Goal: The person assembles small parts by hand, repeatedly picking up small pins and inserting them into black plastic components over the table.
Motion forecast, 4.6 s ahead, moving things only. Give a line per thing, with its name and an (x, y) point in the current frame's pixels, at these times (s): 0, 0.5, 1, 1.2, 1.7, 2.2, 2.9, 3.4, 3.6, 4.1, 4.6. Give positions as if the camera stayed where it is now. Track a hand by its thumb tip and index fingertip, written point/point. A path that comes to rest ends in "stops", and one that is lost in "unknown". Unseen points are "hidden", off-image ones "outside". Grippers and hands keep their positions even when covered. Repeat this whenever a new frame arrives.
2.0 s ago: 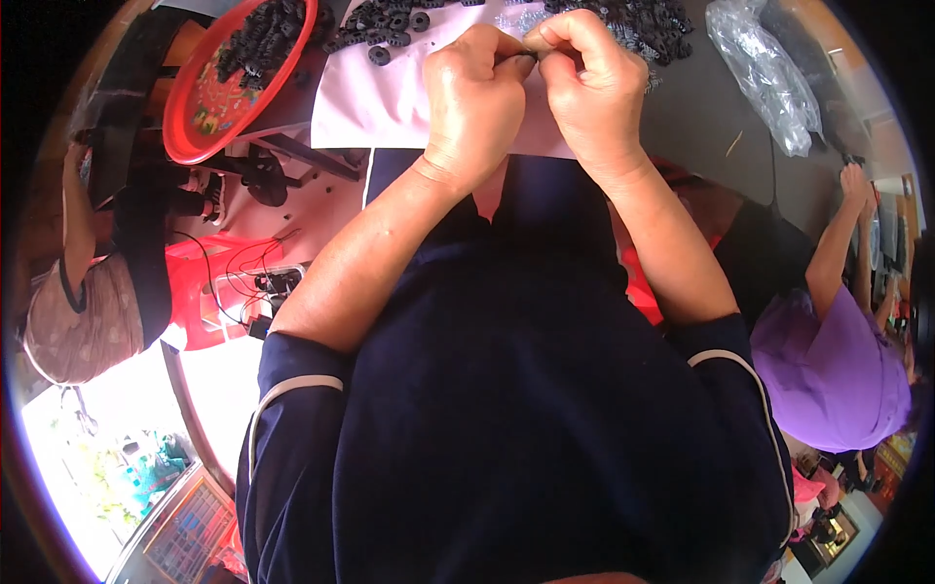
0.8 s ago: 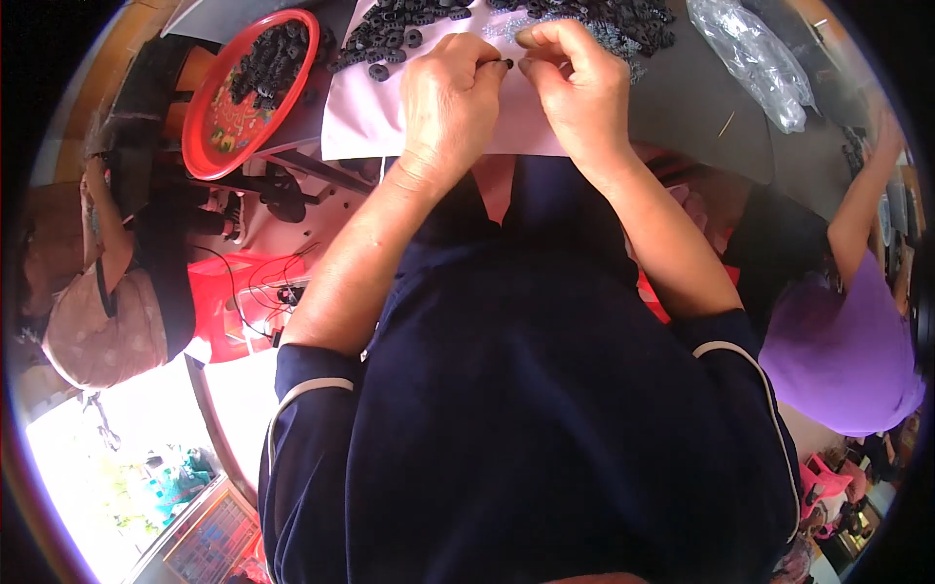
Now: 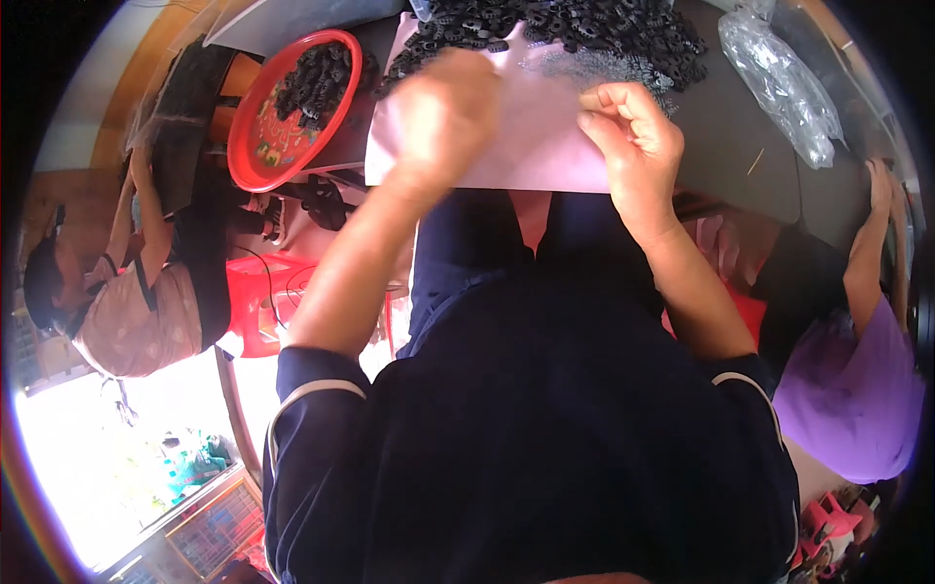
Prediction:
black plastic component: hidden hidden hidden hidden hidden hidden (490, 65) (506, 65) (522, 78) (527, 84) (520, 82)
small metal pin: hidden hidden hidden (540, 37) (562, 23) (565, 84) (535, 76) (556, 66) (546, 68) (529, 77) (528, 80)
left hand: (486, 79)/(486, 74) (517, 67)/(523, 52) (538, 58)/(528, 61) (524, 34)/(534, 54) (497, 17)/(492, 31) (509, 60)/(512, 47) (495, 72)/(482, 57) (505, 70)/(505, 58) (519, 83)/(521, 75) (522, 86)/(525, 87) (507, 83)/(514, 85)
right hand: (586, 115)/(590, 105) (591, 116)/(594, 104) (581, 67)/(579, 60) (549, 47)/(543, 36) (571, 28)/(573, 28) (573, 87)/(576, 83) (538, 87)/(548, 77) (562, 73)/(560, 65) (553, 73)/(550, 66) (542, 85)/(542, 78) (537, 93)/(537, 80)

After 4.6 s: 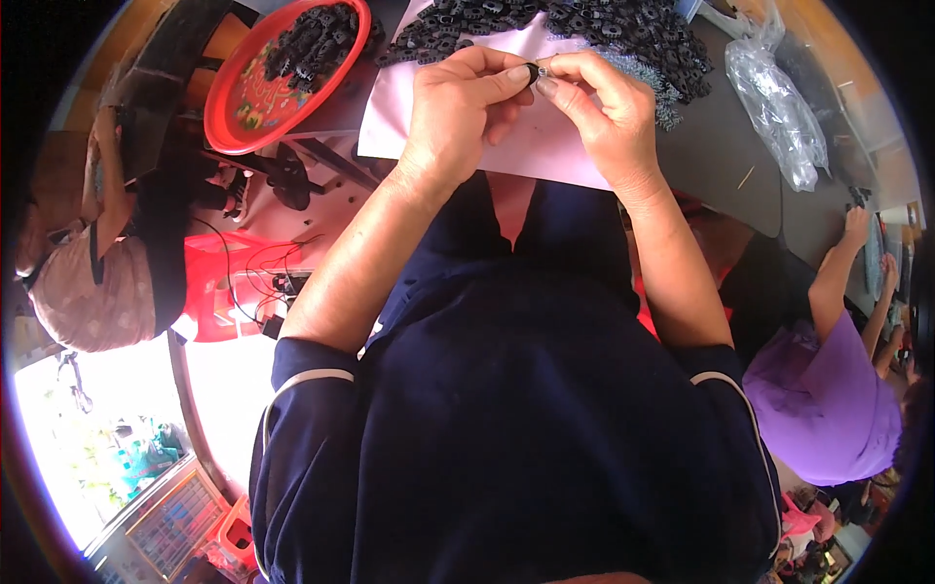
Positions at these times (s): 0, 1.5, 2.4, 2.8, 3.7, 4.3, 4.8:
black plastic component: (532, 72) (539, 75) (553, 104) (554, 107) (554, 109) (554, 109) (537, 84)
left hand: (520, 70)/(525, 73) (535, 73)/(536, 76) (548, 117)/(551, 105) (551, 118)/(555, 106) (552, 121)/(554, 109) (551, 121)/(553, 109) (533, 86)/(536, 83)
right hand: (548, 85)/(551, 71) (555, 88)/(553, 77) (558, 21)/(543, 7) (539, 23)/(520, 7) (516, 36)/(500, 23) (503, 41)/(494, 28) (525, 24)/(527, 20)

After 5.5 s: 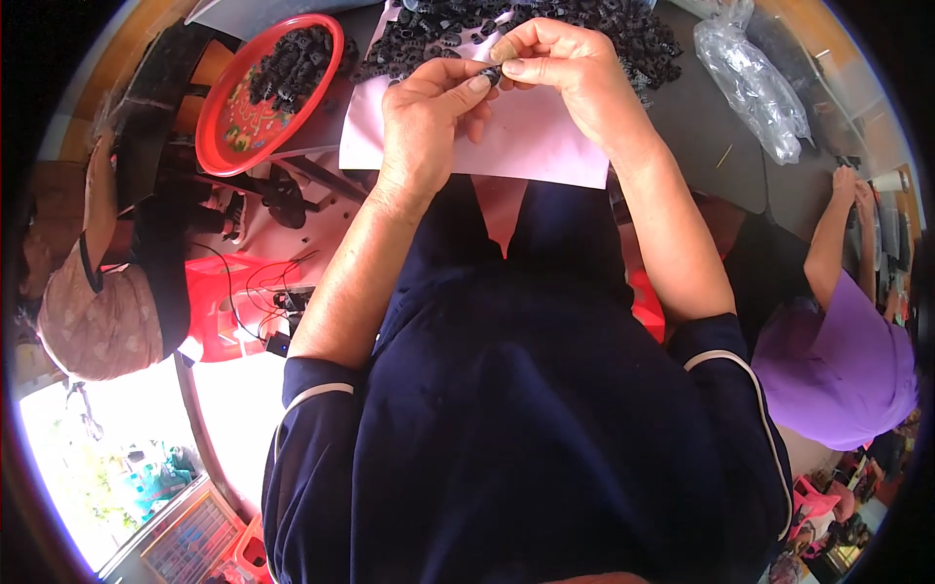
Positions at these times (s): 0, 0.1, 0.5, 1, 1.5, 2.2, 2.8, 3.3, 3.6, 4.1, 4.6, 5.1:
black plastic component: (489, 76) (489, 77) (498, 77) (505, 84) (505, 85) (510, 91) (512, 97) hidden hidden hidden hidden hidden
left hand: (478, 78)/(486, 71) (480, 80)/(485, 73) (489, 79)/(491, 74) (500, 85)/(503, 80) (502, 88)/(502, 82) (509, 99)/(504, 94) (503, 101)/(503, 97) (508, 101)/(512, 96) (530, 111)/(539, 101) (531, 94)/(540, 89) (533, 95)/(538, 88) (514, 97)/(510, 91)
right hand: (511, 64)/(499, 58) (509, 64)/(496, 59) (515, 61)/(512, 55) (514, 76)/(510, 70) (524, 80)/(507, 64) (539, 85)/(520, 70) (545, 82)/(522, 71) (541, 92)/(535, 62) (569, 93)/(576, 64) (571, 84)/(575, 60) (575, 84)/(577, 64) (566, 73)/(569, 54)

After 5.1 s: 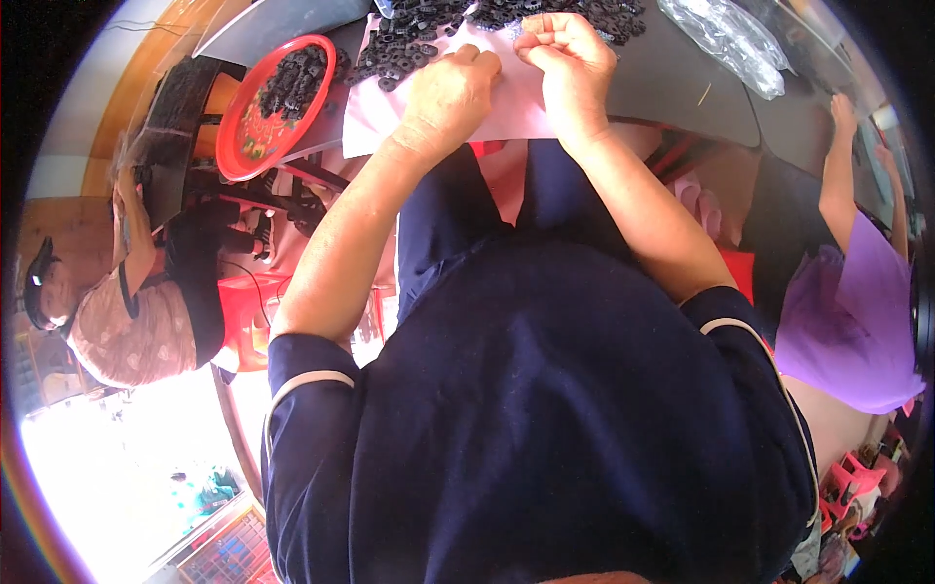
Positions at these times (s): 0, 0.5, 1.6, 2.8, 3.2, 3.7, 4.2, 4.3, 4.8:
black plastic component: hidden (480, 58) (482, 68) (480, 66) (491, 80) (516, 88) (289, 66) (254, 71) hidden
left hand: (492, 77)/(487, 73) (473, 58)/(482, 58) (478, 70)/(480, 69) (481, 71)/(482, 69) (489, 77)/(486, 68) (510, 86)/(506, 83) (288, 58)/(284, 50) (263, 70)/(259, 60) (478, 44)/(475, 34)
right hand: (530, 45)/(527, 27) (494, 53)/(488, 42) (487, 54)/(486, 45) (495, 56)/(492, 40) (519, 74)/(514, 60) (537, 68)/(534, 56) (535, 73)/(537, 63) stops

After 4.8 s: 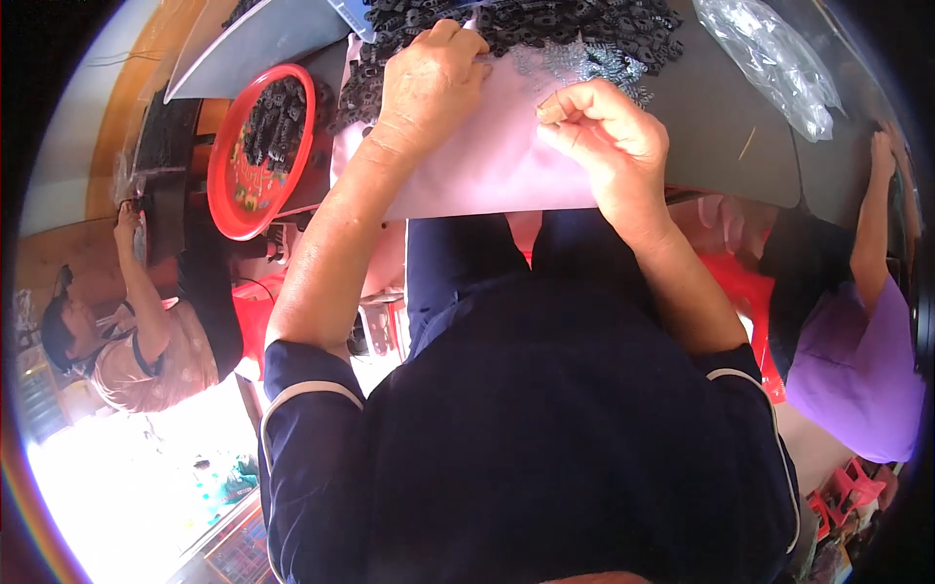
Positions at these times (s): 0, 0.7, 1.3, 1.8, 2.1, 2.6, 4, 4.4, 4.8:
black plastic component: hidden hidden hidden (500, 87) (498, 95) (485, 104) (470, 99) (471, 103) (479, 104)
small metal pin: hidden (515, 79) (536, 73) (515, 79) (506, 89) hidden hidden hidden hidden
left hand: (483, 69)/(479, 55) (504, 75)/(512, 88) (475, 54)/(464, 24) (502, 98)/(504, 88) (502, 103)/(506, 95) (489, 113)/(488, 107) (465, 103)/(475, 99) (462, 104)/(474, 102) (479, 104)/(484, 99)
right hand: (546, 126)/(552, 118) (520, 91)/(514, 70) (547, 76)/(550, 65) (525, 83)/(529, 68) (517, 99)/(518, 87) (520, 45)/(516, 43) (489, 88)/(474, 78) (480, 90)/(472, 82) (484, 98)/(471, 87)

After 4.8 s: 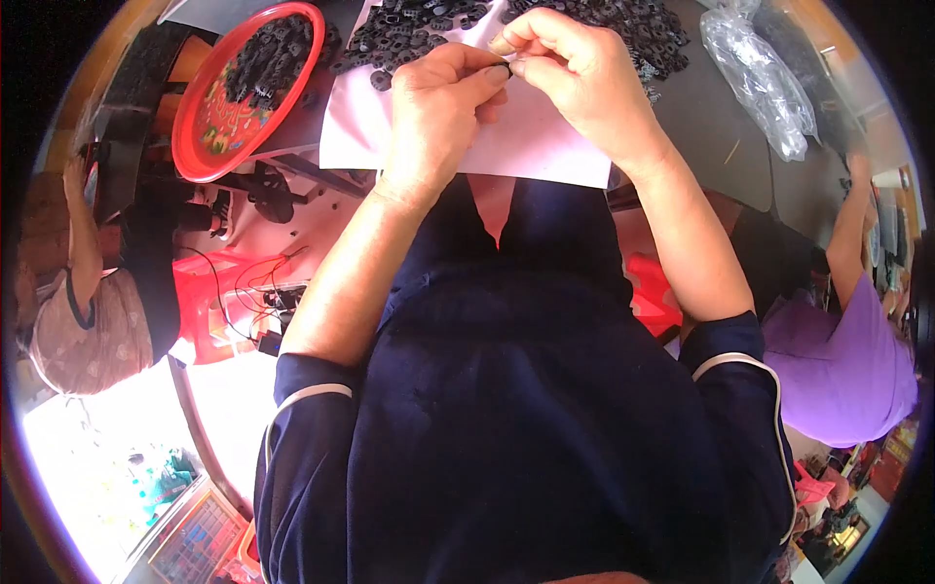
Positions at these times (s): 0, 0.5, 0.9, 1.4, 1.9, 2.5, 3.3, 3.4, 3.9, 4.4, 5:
small metal pin: hidden hidden hidden hidden hidden hidden hidden hidden hidden (551, 39) (581, 33)
left hand: (502, 69)/(504, 67) (505, 77)/(507, 69) (508, 77)/(509, 71) (507, 78)/(507, 74) (522, 99)/(510, 94) (533, 109)/(533, 100) (293, 30)/(291, 18) (275, 32)/(271, 19) (506, 41)/(501, 33) (531, 42)/(522, 36) (518, 26)/(516, 16)
right hand: (516, 62)/(505, 50) (528, 61)/(504, 45) (527, 59)/(502, 45) (525, 61)/(496, 49) (555, 85)/(558, 57) (581, 79)/(584, 55) (548, 98)/(551, 83) (545, 108)/(546, 95) (561, 95)/(562, 85) (566, 38)/(553, 22) (592, 32)/(585, 16)

